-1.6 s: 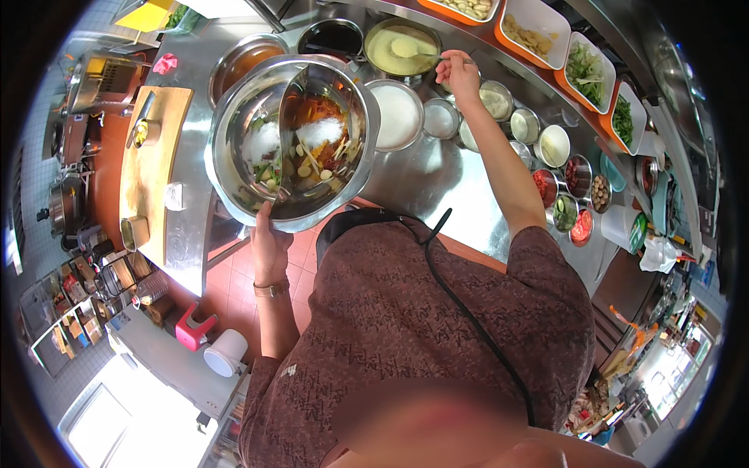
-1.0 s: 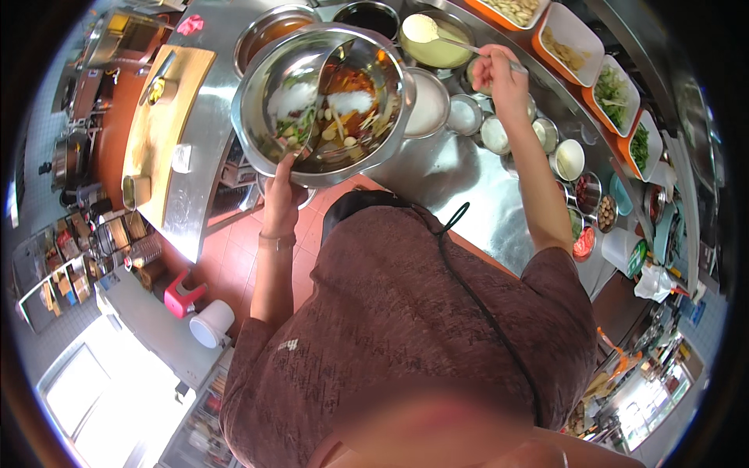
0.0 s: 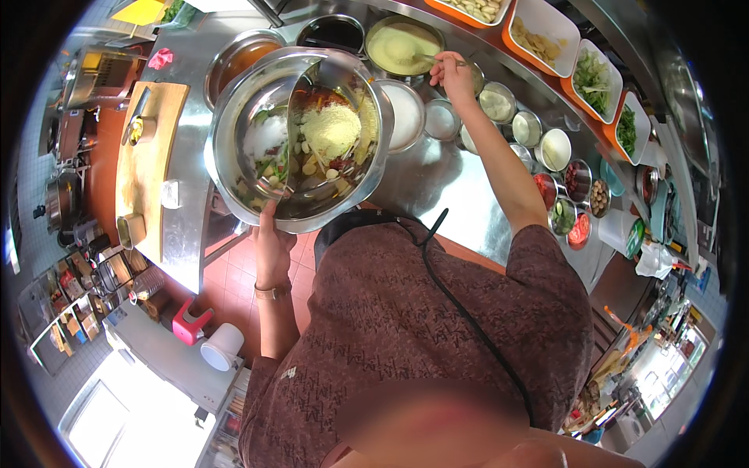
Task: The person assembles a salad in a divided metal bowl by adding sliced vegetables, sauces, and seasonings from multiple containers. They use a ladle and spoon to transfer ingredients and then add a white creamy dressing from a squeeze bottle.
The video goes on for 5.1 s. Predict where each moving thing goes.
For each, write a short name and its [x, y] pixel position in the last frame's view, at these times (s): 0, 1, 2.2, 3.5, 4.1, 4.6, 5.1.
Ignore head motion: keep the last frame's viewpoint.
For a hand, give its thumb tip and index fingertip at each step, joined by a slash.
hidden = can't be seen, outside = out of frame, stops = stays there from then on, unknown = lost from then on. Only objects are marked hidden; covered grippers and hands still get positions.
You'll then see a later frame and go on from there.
divided metal bowl: [300, 139] [312, 142] [286, 158] [315, 156] [314, 164] stops
metal ladle: [417, 56] [415, 46] [414, 83] stops
small long-handled metal spoon: hidden hidden [462, 98] [453, 132] [455, 122] stops
left hand: [270, 203]/[283, 200] [284, 200]/[296, 199] [254, 225]/[266, 218] [290, 235]/[293, 224] [292, 238]/[299, 227] stops
right hand: [446, 57]/[435, 59] [466, 47]/[452, 49] [464, 110]/[475, 96] [473, 129]/[464, 130] [464, 126]/[458, 128] [474, 120]/[466, 122] [464, 129]/[461, 127]

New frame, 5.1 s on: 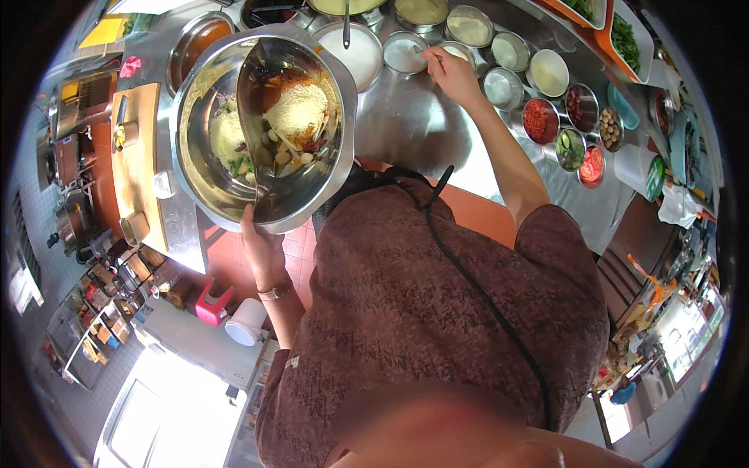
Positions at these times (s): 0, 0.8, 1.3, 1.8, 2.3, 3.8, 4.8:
divided metal bowl: [263, 128] [265, 127] [270, 128] [271, 125] [272, 122] [282, 116] [279, 123]
small long-handled metal spoon: [421, 50] [402, 55] [408, 52] [418, 50] [420, 53] [393, 25] [421, 57]
left hand: [247, 209]/[258, 195] [247, 208]/[257, 195] [249, 209]/[258, 196] [245, 201]/[259, 199] [245, 197]/[256, 199] [254, 186]/[266, 189] [253, 193]/[260, 204]
right hand: [427, 59]/[424, 58] [428, 50]/[418, 53] [423, 50]/[415, 51] [452, 49]/[441, 50] [458, 54]/[445, 55] [464, 35]/[443, 34] [453, 54]/[442, 57]

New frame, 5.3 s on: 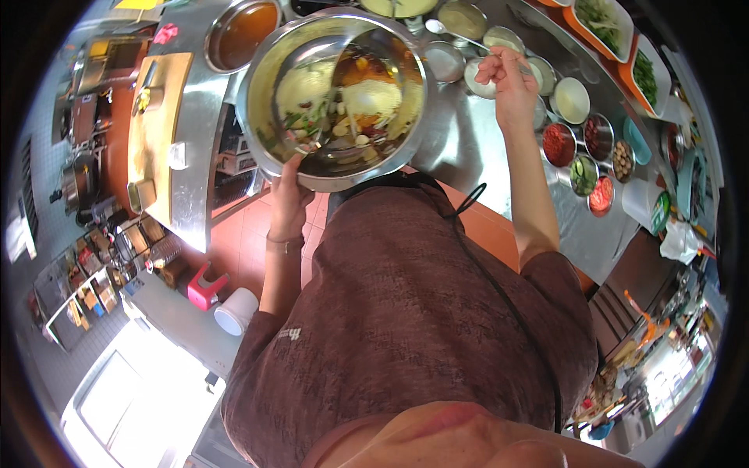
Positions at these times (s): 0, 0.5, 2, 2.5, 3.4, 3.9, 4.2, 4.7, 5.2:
divided metal bowl: [336, 98] [350, 95] [351, 98] [359, 94] [362, 95] [356, 97] [357, 95] [354, 95] [354, 88]
small long-handled metal spoon: [451, 34] [465, 11] [471, 28] [470, 12] [464, 23] [463, 23] [464, 22] [464, 23] [476, 20]
left hand: [296, 158]/[305, 157] [309, 151]/[319, 154] [306, 159]/[313, 163] [312, 151]/[322, 150] [316, 154]/[326, 154] [313, 158]/[325, 160] [311, 156]/[321, 163] [311, 159]/[318, 165] [309, 146]/[320, 146]
right hand: [503, 55]/[486, 51] [486, 19]/[474, 17] [505, 36]/[494, 33] [510, 29]/[497, 25] [491, 13]/[482, 11] [480, 18]/[473, 17] [484, 21]/[477, 20] [488, 24]/[480, 22] [516, 51]/[503, 43]

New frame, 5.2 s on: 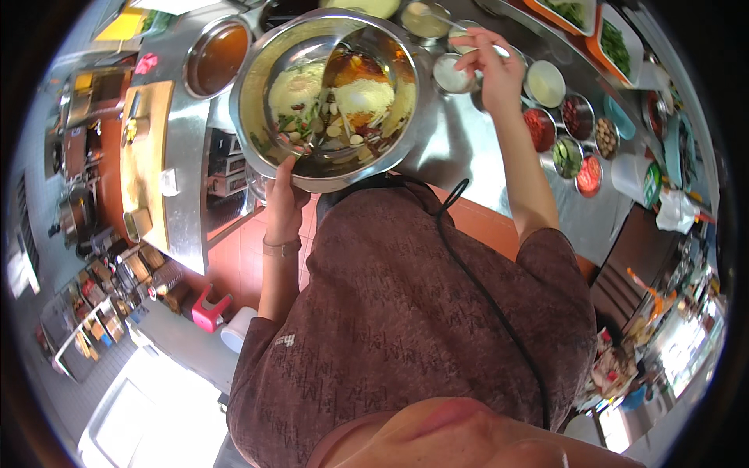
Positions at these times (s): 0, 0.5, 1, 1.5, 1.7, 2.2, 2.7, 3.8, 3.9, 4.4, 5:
divided metal bowl: [326, 99] [332, 101] [330, 105] [339, 104] [362, 100] [359, 101] [359, 98] [366, 100] [366, 100] stops
small long-handled metal spoon: [437, 18] [469, 77] [456, 78] [468, 83] [444, 47] [475, 42] [465, 41] [493, 63] stops
left hand: [289, 160]/[300, 159] [287, 157]/[302, 153] [286, 166]/[299, 168] [297, 158]/[309, 155] [310, 151]/[322, 152] [312, 154]/[317, 158] [313, 158]/[319, 156] [315, 154]/[318, 163] [315, 154]/[318, 163] [317, 154]/[321, 157] [322, 156]/[326, 159]
right hand: [480, 41]/[465, 36] [487, 87]/[480, 82] [473, 84]/[466, 81] [505, 90]/[494, 84] [483, 83]/[468, 75] [488, 44]/[481, 42] [478, 38]/[470, 38] [509, 67]/[500, 64] stops

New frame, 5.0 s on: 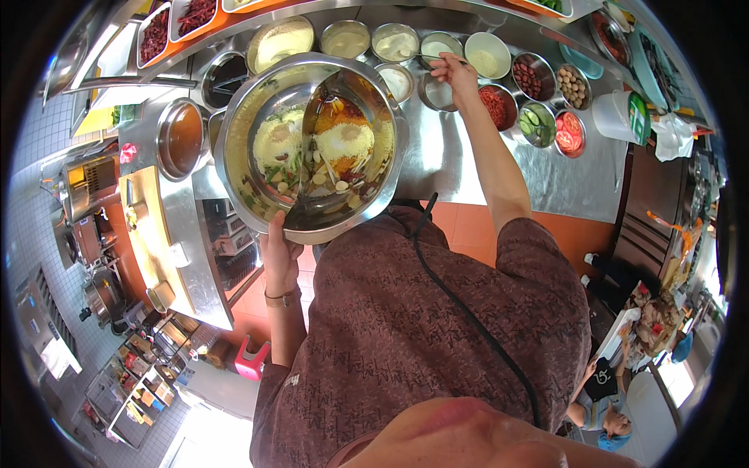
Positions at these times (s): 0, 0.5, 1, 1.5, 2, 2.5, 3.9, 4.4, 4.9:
divided metal bowl: [310, 147] [314, 146] [325, 146] [333, 154] [330, 155] [351, 156] [354, 144] [354, 145] [361, 140]
small long-handled metal spoon: [431, 56] [431, 55] [392, 39] [379, 119] [455, 58] [447, 53] [458, 90] [461, 93] [465, 100]
left hand: [281, 212]/[286, 213] [284, 213]/[290, 215] [292, 211]/[303, 207] [298, 212]/[303, 220] [299, 220]/[311, 216] [329, 222]/[339, 220] [327, 203]/[336, 202] [329, 204]/[338, 205] [331, 197]/[339, 198]
right hand: [448, 55]/[439, 55] [449, 54]/[439, 54] [445, 43]/[430, 43] [422, 120]/[413, 110] [478, 58]/[470, 56] [467, 50]/[458, 50] [476, 89]/[468, 90] [484, 93]/[476, 93] [494, 107]/[484, 102]

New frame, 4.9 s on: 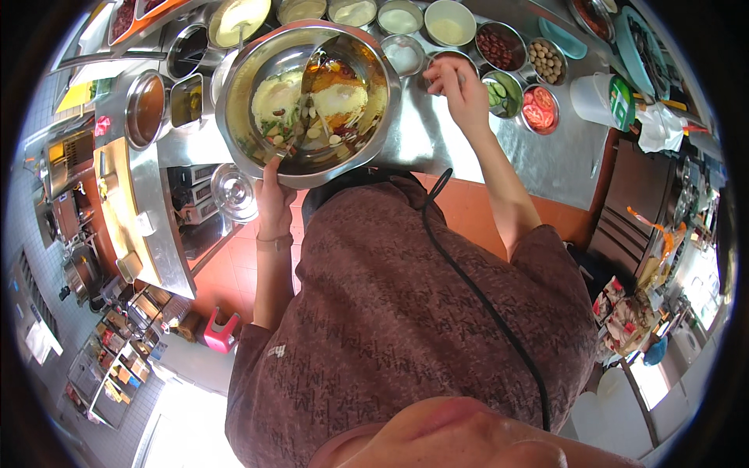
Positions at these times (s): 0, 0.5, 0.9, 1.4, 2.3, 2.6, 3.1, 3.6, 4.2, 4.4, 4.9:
divided metal bowl: [308, 103] [303, 109] [305, 107] [329, 99] [362, 70] [361, 73] [351, 88] [341, 99] [306, 133] [289, 161] [252, 214]
small long-handled metal spoon: [410, 60] [413, 58] [415, 57] [429, 19] [446, 39] [466, 24] [471, 43] [461, 38] [461, 38] [461, 38] hidden
squeeze bottle of creamy dressing: hidden hidden hidden hidden hidden hidden outside outside [545, 46] [526, 54] [417, 103]
left hand: [275, 160]/[283, 161] [271, 167]/[280, 165] [276, 162]/[283, 167] [289, 154]/[294, 160] [318, 116]/[322, 131] [314, 122]/[323, 132] [306, 143]/[312, 151] [303, 165]/[314, 164] [275, 203]/[283, 199] [261, 225]/[268, 224] [244, 265]/[252, 259]
right hand: [445, 69]/[436, 65] [436, 57]/[428, 58] [455, 58]/[445, 58] [456, 41]/[448, 36] [495, 60]/[480, 55] [494, 37]/[484, 32] [517, 55]/[511, 52] outside [577, 53]/[568, 43] [562, 64]/[565, 44] [420, 132]/[458, 80]

